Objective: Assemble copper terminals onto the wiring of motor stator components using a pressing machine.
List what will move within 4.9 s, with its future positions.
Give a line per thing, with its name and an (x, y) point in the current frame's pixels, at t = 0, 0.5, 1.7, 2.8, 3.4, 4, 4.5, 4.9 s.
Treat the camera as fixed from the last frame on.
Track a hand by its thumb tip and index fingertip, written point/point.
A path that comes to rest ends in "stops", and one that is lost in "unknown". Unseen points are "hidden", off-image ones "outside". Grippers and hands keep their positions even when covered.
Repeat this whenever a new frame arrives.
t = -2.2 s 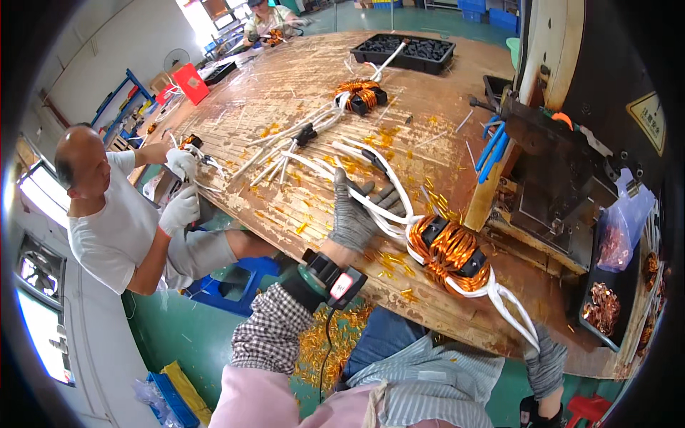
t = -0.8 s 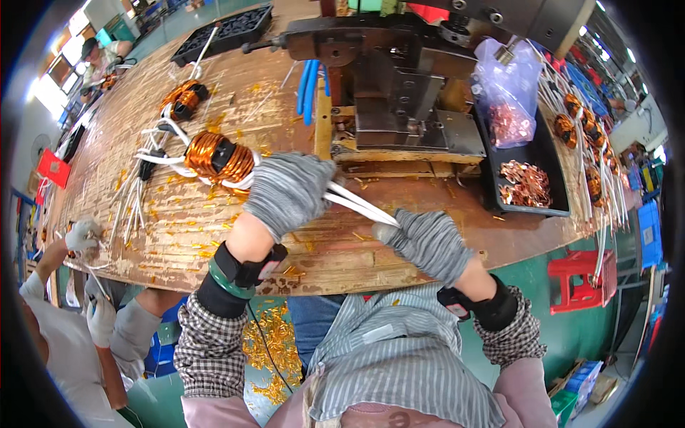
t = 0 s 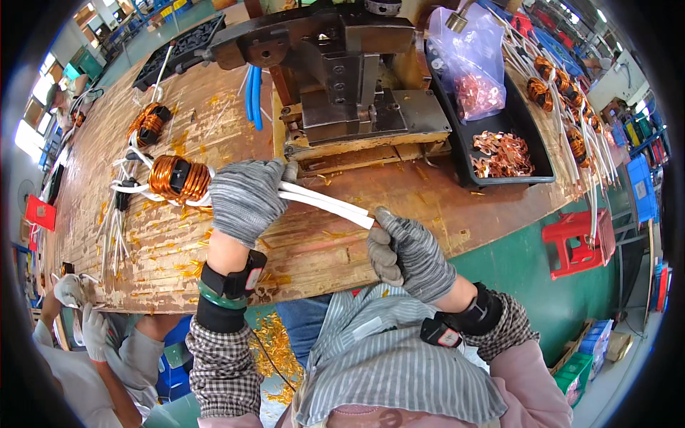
copper-wound coil with white leads: (179, 179) (175, 180) (185, 178) (182, 177) (176, 181) (189, 189) (210, 173) (202, 174)
left hand: (282, 186)/(274, 182) (285, 188)/(266, 184) (379, 198)/(388, 179) (367, 190)/(368, 168) (375, 190)/(375, 178) (183, 202)/(176, 151) (200, 177)/(177, 146) (193, 181)/(172, 152)
right hand: (385, 210)/(383, 244) (496, 164)/(486, 181) (483, 133)/(478, 120) (406, 179)/(401, 171) (399, 191)/(396, 173) (400, 188)/(396, 180) (402, 186)/(403, 182) (395, 179)/(394, 173)

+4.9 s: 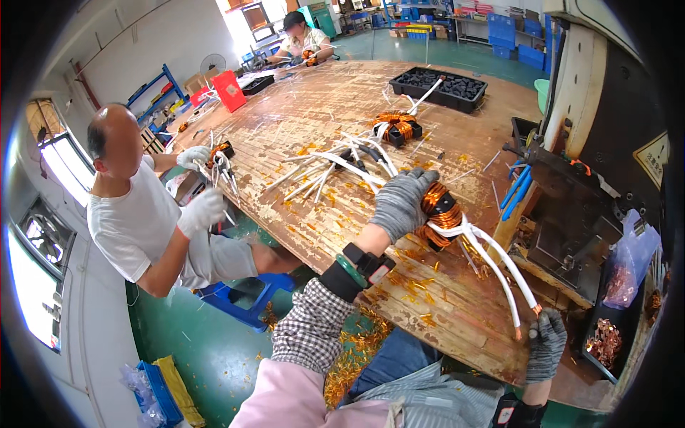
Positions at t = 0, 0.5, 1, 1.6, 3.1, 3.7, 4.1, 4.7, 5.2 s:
copper-wound coil with white leads: (440, 211) (419, 199) (439, 207) (437, 206) (468, 197) (483, 210) (485, 239) (458, 194) (453, 208)
copper ring terminal: (538, 311) (527, 311) (533, 306) (534, 306) (570, 267) (569, 257) (569, 257) (559, 253) (543, 308)
left hand: (430, 209)/(432, 177) (405, 212)/(411, 173) (409, 189)/(419, 154) (409, 199)/(423, 162) (523, 239)/(520, 242) (529, 228)/(511, 229) (509, 231)/(515, 227) (509, 229)/(525, 229) (518, 277)/(508, 270)
right hand: (543, 316)/(544, 311) (535, 316)/(532, 307) (537, 311)/(536, 300) (541, 310)/(540, 303) (579, 269)/(578, 259) (577, 256)/(576, 249) (578, 256)/(575, 252) (603, 291)/(599, 285) (556, 306)/(553, 299)

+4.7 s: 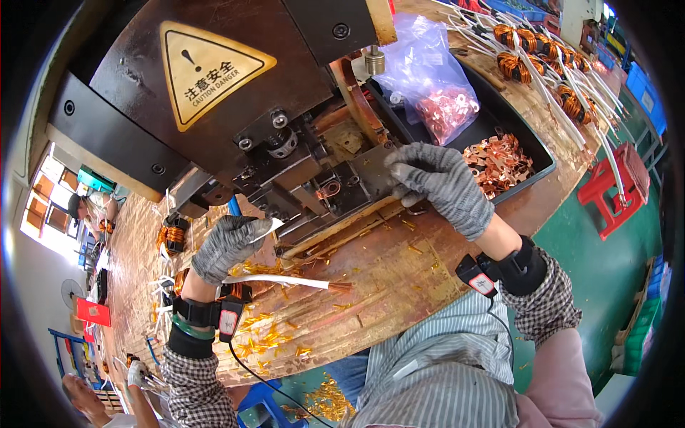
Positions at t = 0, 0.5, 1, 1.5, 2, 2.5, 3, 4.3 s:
copper-wound coil with white leads: (190, 285) (197, 297) (197, 299) (197, 304) (202, 299) (202, 297) (199, 302) (199, 310)
copper ring terminal: (329, 189) (361, 251) (376, 251) (360, 261) (375, 297) (377, 276) (376, 282) (363, 288)
left hand: (261, 240)/(270, 224) (298, 270)/(296, 265) (297, 272)/(296, 267) (316, 315)/(313, 278) (314, 294)/(310, 281) (338, 280)/(332, 267) (349, 273)/(346, 259) (349, 297)/(348, 286)
right hand: (399, 168)/(392, 165) (361, 244)/(361, 234) (365, 325)/(359, 301) (350, 326)/(357, 309) (448, 176)/(455, 164) (465, 176)/(464, 165) (466, 176)/(466, 160) (381, 272)/(378, 257)

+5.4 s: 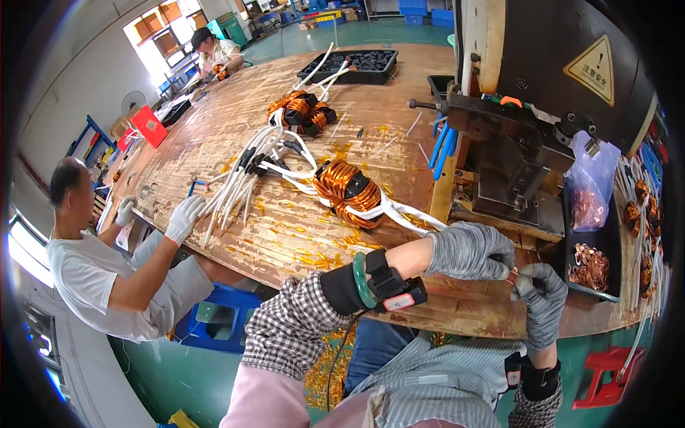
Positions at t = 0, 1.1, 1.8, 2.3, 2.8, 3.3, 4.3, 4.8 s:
copper-wound coil with white leads: (349, 190) (350, 181) (382, 170) (390, 171) (389, 170) (370, 168) (345, 198) (350, 197)
copper ring terminal: hidden (505, 283) (498, 258) (484, 253) (480, 249) (482, 251) (480, 334) (486, 308)
copper ring terminal: (515, 276) (522, 236) (523, 204) (520, 199) (519, 197) (505, 192) hidden hidden
left hand: (504, 275)/(501, 265) (452, 224)/(449, 211) (458, 192)/(447, 192) (452, 190)/(442, 188) (447, 190)/(439, 187) (449, 190)/(442, 186) (456, 269)/(444, 256) (450, 269)/(440, 255)
right hand: (520, 280)/(523, 276) (527, 236)/(524, 229) (535, 204)/(530, 194) (529, 195)/(526, 189) (527, 193)/(524, 189) (567, 199)/(561, 195) (500, 284)/(499, 294) (500, 289)/(496, 307)

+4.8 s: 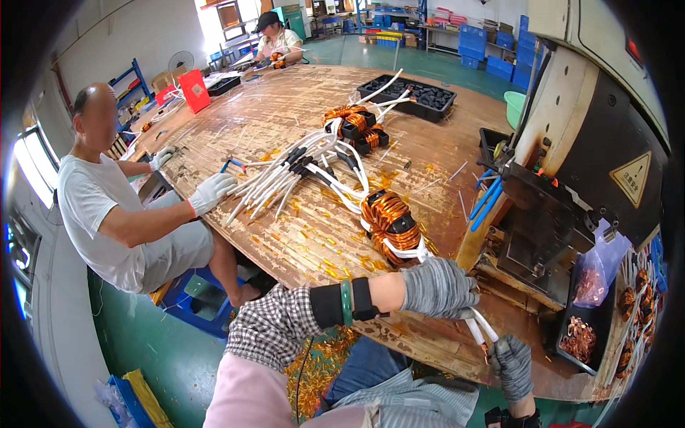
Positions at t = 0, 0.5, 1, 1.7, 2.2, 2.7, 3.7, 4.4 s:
copper-wound coil with white leads: (392, 225) (400, 239) (398, 234) (382, 234) (422, 300) (407, 310) outside hidden
copper ring terminal: (487, 354) (484, 359) (481, 364) (487, 383) hidden hidden hidden hidden
left hand: (465, 314)/(459, 299) (421, 221)/(409, 217) (418, 221)/(414, 207) (323, 167)/(347, 181) (348, 203)/(365, 222) (357, 191)/(361, 198) unknown
right hand: (501, 341)/(493, 357) (494, 353)/(488, 358) (518, 345)/(528, 322) (432, 308)/(435, 322) (470, 389)/(463, 389) (445, 398)/(442, 398) outside unknown

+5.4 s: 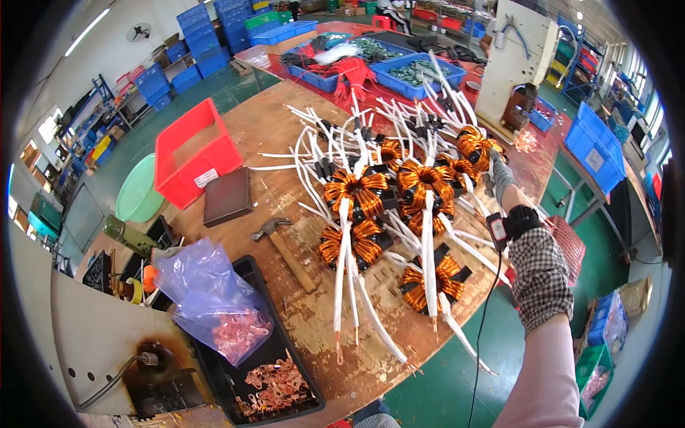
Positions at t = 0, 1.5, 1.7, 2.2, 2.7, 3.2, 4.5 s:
copper-wound coil with white leads: (99, 362) (99, 362) (99, 362) (99, 362) (98, 363) (120, 389) (140, 394)
left hand: outside outside outside (112, 403)/(106, 399) (103, 389)/(103, 390) (116, 409)/(117, 409) (137, 401)/(127, 397)
right hand: (492, 149)/(486, 167) outside outside outside outside outside outside

